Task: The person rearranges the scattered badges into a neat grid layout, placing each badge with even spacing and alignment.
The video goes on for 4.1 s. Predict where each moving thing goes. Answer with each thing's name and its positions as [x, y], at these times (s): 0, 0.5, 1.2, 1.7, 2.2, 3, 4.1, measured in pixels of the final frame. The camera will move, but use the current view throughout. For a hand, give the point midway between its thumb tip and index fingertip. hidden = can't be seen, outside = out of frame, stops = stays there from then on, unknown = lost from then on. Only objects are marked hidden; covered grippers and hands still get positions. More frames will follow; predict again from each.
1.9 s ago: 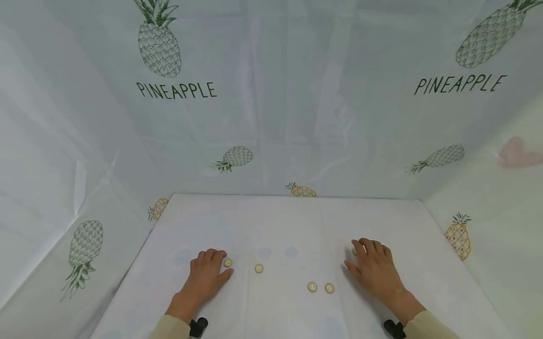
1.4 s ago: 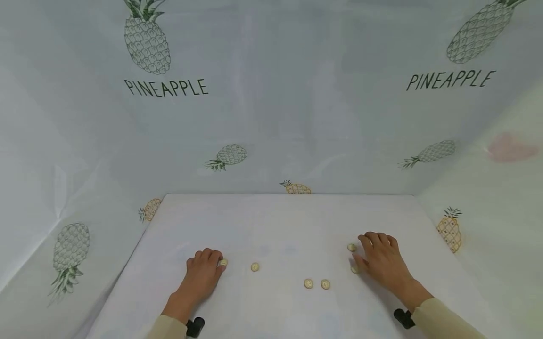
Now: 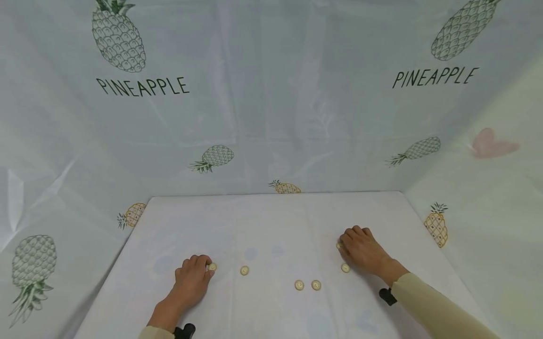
round gold badge: [339, 245] [337, 245] [334, 241] [327, 228] [309, 219] [303, 217] [302, 216]
right hand: [346, 249] [344, 250] [343, 245] [336, 230] [317, 224] [309, 222] [309, 221]

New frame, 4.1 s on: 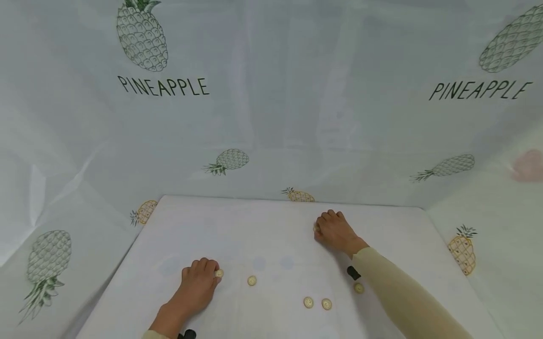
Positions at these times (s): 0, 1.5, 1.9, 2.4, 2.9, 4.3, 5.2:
right hand: [323, 232] [329, 227] [357, 233] [399, 261] [398, 273] [390, 267] [390, 267]

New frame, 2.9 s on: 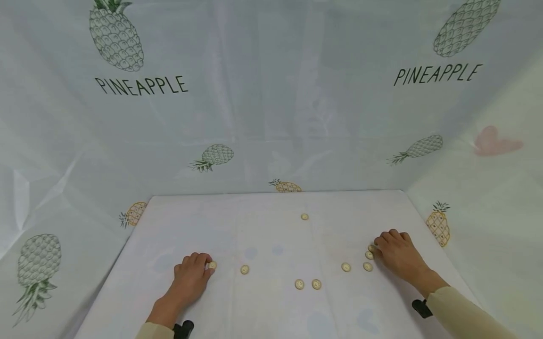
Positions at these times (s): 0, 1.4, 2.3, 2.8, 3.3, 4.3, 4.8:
round gold badge: [371, 248] [364, 242] [364, 242] [361, 238] [346, 233] [298, 218] [287, 215]
right hand: [379, 251] [372, 246] [372, 246] [371, 243] [355, 236] [305, 220] [294, 218]

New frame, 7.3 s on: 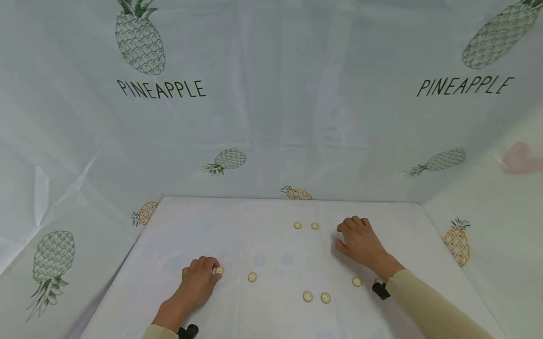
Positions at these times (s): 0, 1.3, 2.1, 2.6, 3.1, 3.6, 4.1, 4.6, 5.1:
round gold badge: hidden [380, 268] [376, 265] [376, 264] [376, 264] [370, 259] [351, 248] [320, 231] [288, 225]
right hand: [343, 238] [388, 273] [384, 272] [384, 270] [383, 269] [379, 263] [359, 250] [325, 235] [293, 226]

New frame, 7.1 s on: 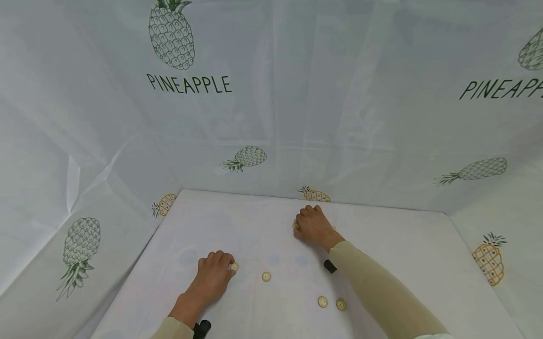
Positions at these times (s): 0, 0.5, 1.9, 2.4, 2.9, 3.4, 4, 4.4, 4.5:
right hand: [302, 230] [302, 230] [322, 229] [367, 246] [393, 276] [382, 295] [380, 293] stops

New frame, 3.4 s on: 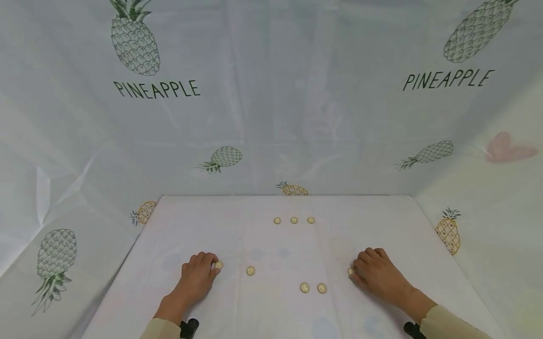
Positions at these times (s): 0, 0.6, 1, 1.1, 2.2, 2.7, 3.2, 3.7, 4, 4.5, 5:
round gold badge: [351, 272] [349, 269] [349, 268] [349, 269] [345, 263] [332, 246] [318, 234] [312, 232] stops
right hand: [356, 274] [355, 273] [355, 272] [354, 272] [352, 265] [339, 247] [325, 237] [319, 235] stops

